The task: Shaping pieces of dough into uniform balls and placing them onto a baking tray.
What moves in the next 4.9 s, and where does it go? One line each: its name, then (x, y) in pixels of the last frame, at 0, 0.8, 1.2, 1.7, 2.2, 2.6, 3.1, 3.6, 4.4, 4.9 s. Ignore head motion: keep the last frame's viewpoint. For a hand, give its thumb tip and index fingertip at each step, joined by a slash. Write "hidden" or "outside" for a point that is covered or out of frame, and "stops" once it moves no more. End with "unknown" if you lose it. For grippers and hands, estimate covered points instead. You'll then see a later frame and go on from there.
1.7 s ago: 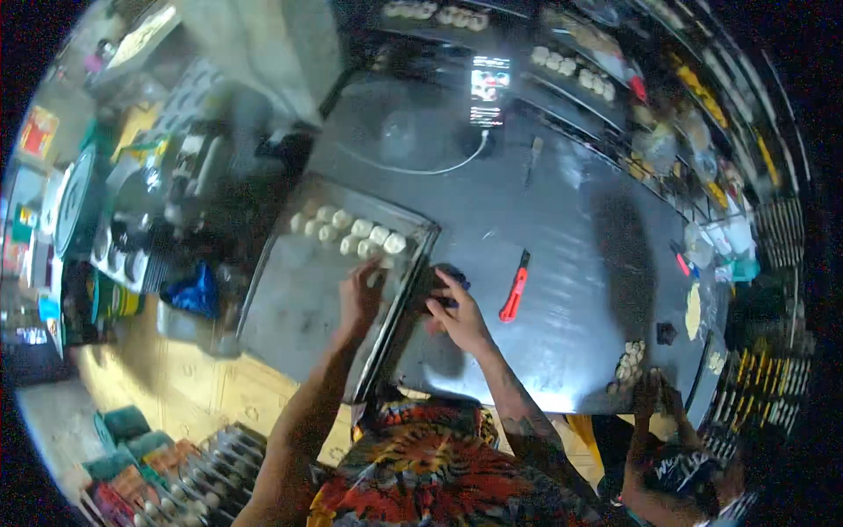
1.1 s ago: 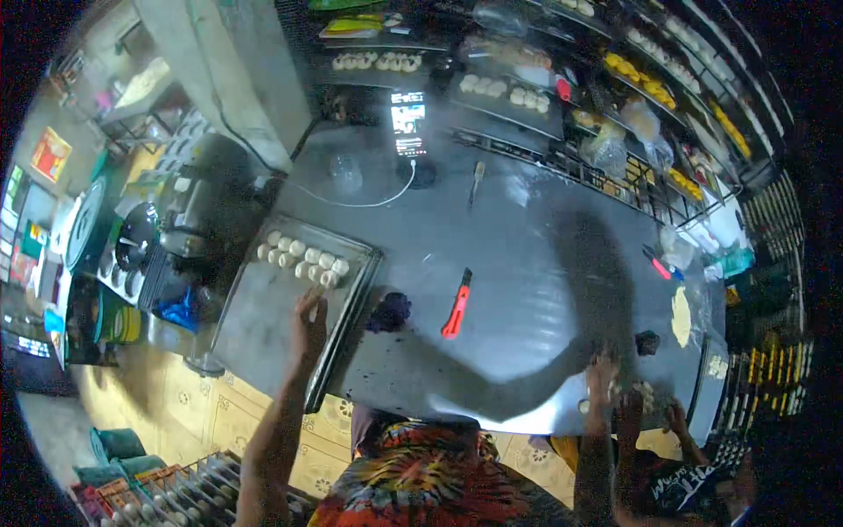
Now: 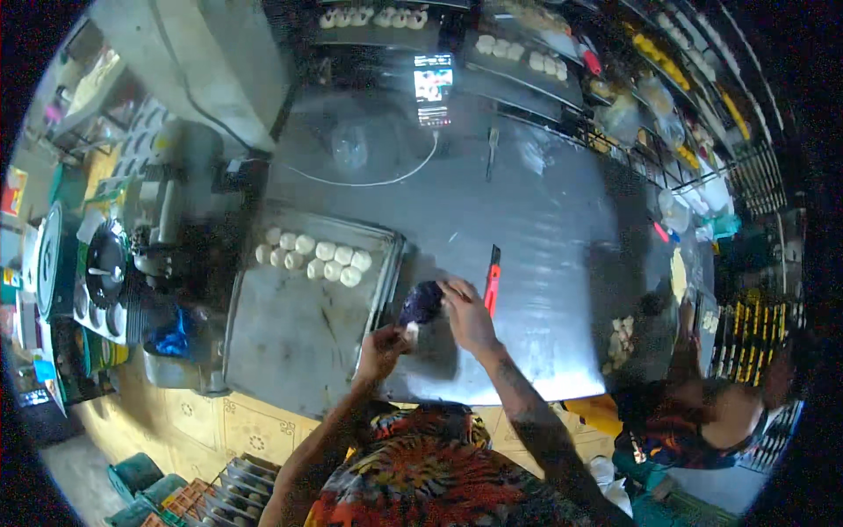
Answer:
white dough ball: (411, 331) (407, 295) (427, 324) (440, 342) (465, 364) (425, 341) (306, 324) (287, 313) (256, 295) (256, 295)
white dough ball: hidden hidden hidden hidden hidden hidden hidden hidden (502, 340) (431, 309)
left hand: (414, 342)/(414, 333) (414, 300)/(416, 298) (434, 332)/(435, 332) (445, 348)/(438, 345) (459, 376)/(465, 368) (420, 357)/(418, 341) (305, 332)/(306, 325) (271, 322)/(269, 298) (464, 357)/(468, 344) (429, 314)/(429, 309)
right hand: (445, 302)/(440, 287) (439, 292)/(438, 290) (439, 347)/(437, 341) (448, 350)/(449, 333) (465, 366)/(467, 361) (432, 348)/(430, 345) (327, 335)/(317, 322) (456, 359)/(452, 345) (505, 343)/(504, 333) (440, 295)/(435, 283)

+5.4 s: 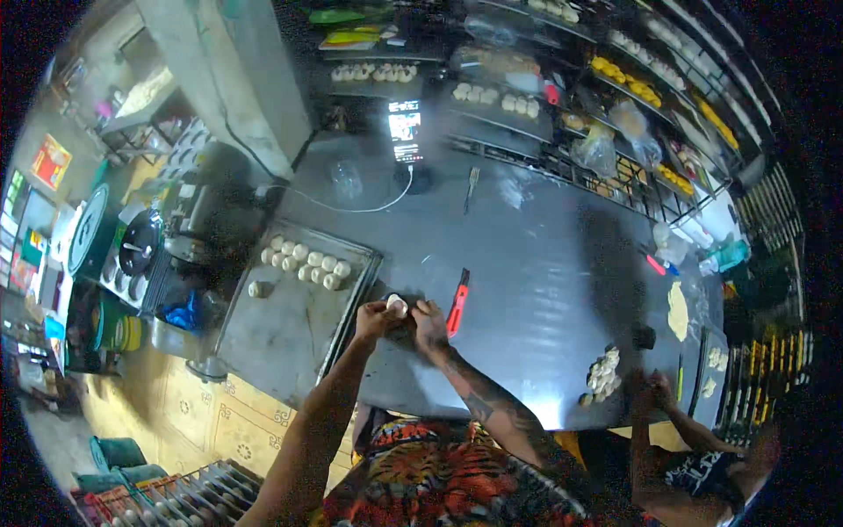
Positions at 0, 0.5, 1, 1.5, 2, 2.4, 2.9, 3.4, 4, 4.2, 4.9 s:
white dough ball: (396, 307) (395, 307) (399, 339) (397, 346) (391, 346) (417, 362) (370, 341) (308, 323) (250, 302) stops
left hand: (398, 308)/(398, 309) (394, 308)/(398, 307) (394, 328)/(400, 333) (407, 358)/(408, 361) (389, 353)/(390, 351) (413, 369)/(421, 365) (374, 352)/(373, 337) (263, 317)/(258, 307) (239, 318)/(240, 302) (276, 344)/(277, 328) (407, 365)/(410, 364)
right hand: (415, 316)/(415, 314) (406, 318)/(408, 308) (424, 336)/(426, 330) (404, 371)/(406, 368) (402, 353)/(403, 343) (429, 361)/(427, 356) (388, 345)/(387, 344) (302, 326)/(301, 307) (507, 358)/(510, 344) (590, 364)/(591, 359) (420, 365)/(422, 355)

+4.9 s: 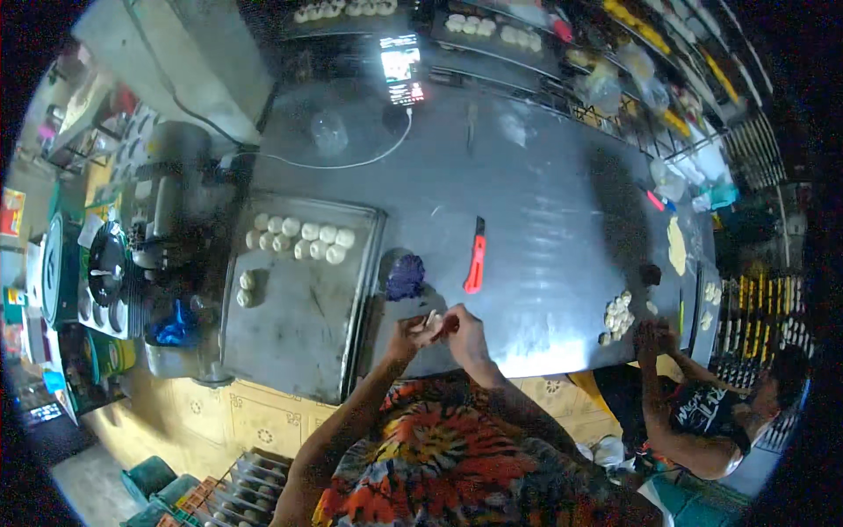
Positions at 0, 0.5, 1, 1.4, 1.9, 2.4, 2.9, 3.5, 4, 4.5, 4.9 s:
white dough ball: (432, 321) (415, 282) (403, 273) (402, 270) (410, 314) (445, 322) (438, 338) (311, 315) (285, 298) (261, 281) (261, 281)
left hand: (431, 329)/(433, 327) (415, 292)/(416, 280) (408, 281)/(407, 272) (411, 277)/(409, 268) (415, 321)/(417, 313) (439, 326)/(437, 319) (434, 350)/(439, 344) (307, 321)/(309, 312) (270, 301)/(271, 283) (300, 317)/(300, 298) (446, 334)/(452, 320)
right hand: (445, 326)/(445, 316) (426, 271)/(416, 248) (424, 271)/(419, 268) (418, 266)/(417, 265) (415, 339)/(413, 327) (454, 328)/(451, 319) (442, 334)/(436, 329) (322, 312)/(312, 302) (404, 319)/(397, 304) (607, 317)/(608, 313) (529, 317)/(525, 314)

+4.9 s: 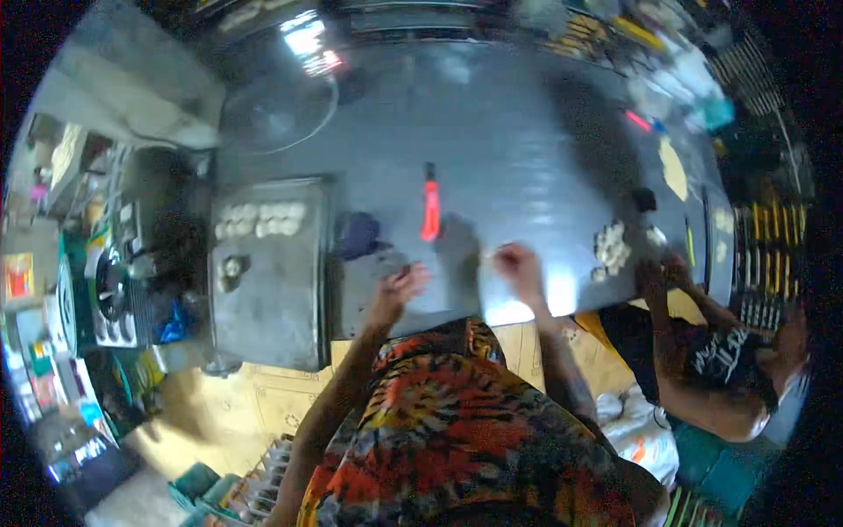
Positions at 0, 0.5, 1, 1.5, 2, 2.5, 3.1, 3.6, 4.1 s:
white dough ball: (502, 260) (366, 249) (366, 236) (360, 237) (359, 229) (362, 228) (397, 255) (394, 273) (417, 284)
left hand: (410, 287)/(415, 273) (373, 256)/(373, 241) (371, 241)/(370, 238) (365, 240)/(367, 237) (339, 242)/(350, 222) (364, 230)/(364, 227) (404, 260)/(403, 260) (396, 285)/(395, 274) (414, 296)/(414, 287)
right hand: (499, 258)/(493, 256) (389, 228)/(380, 217) (392, 241)/(384, 233) (386, 247)/(382, 236) (389, 253)/(384, 238) (384, 247)/(381, 237) (403, 266)/(397, 250) (403, 272)/(398, 261) (422, 282)/(419, 279)

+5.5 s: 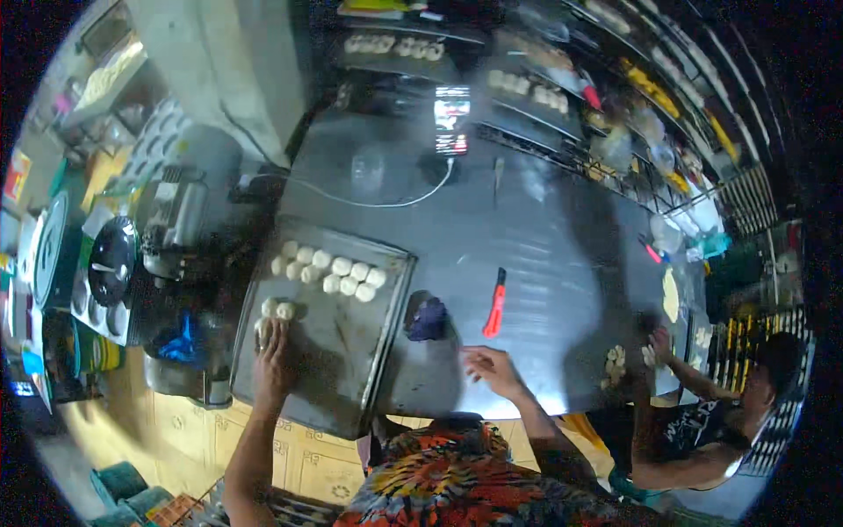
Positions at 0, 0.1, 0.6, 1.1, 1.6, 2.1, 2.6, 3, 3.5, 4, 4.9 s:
white dough ball: hidden hidden hidden (537, 360) (433, 324) (424, 321) (419, 328) (439, 350) (460, 355) (453, 378) hidden
left hand: (288, 350)/(287, 323) (284, 347)/(283, 320) (406, 400)/(408, 389) (449, 377)/(453, 368) (431, 329)/(433, 324) (423, 328)/(422, 321) (420, 331)/(418, 327) (443, 348)/(440, 342) (449, 354)/(449, 345) (445, 386)/(445, 374) (297, 318)/(302, 307)
right hand: (470, 367)/(464, 352) (522, 351)/(521, 333) (601, 353)/(606, 346) (526, 362)/(528, 353) (445, 330)/(440, 316) (441, 323)/(436, 319) (450, 334)/(445, 333) (450, 366)/(448, 358) (465, 359)/(460, 345) (459, 379)/(449, 371) (392, 366)/(386, 351)

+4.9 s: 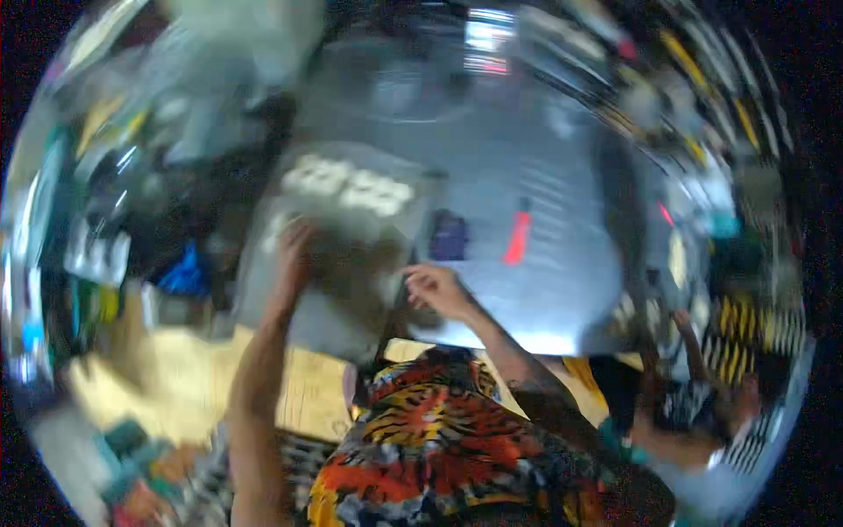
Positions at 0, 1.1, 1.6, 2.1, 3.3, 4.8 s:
white dough ball: hidden (437, 276) (449, 245) (439, 241) (481, 299) (306, 247)
left hand: (311, 235)/(317, 224) (439, 285)/(437, 272) (451, 250)/(448, 248) (439, 251)/(437, 252) (474, 297)/(475, 289) (317, 266)/(315, 242)
right hand: (411, 288)/(405, 272) (466, 272)/(463, 261) (459, 265)/(458, 256) (494, 243)/(494, 241) (493, 301)/(494, 294) (465, 306)/(459, 288)

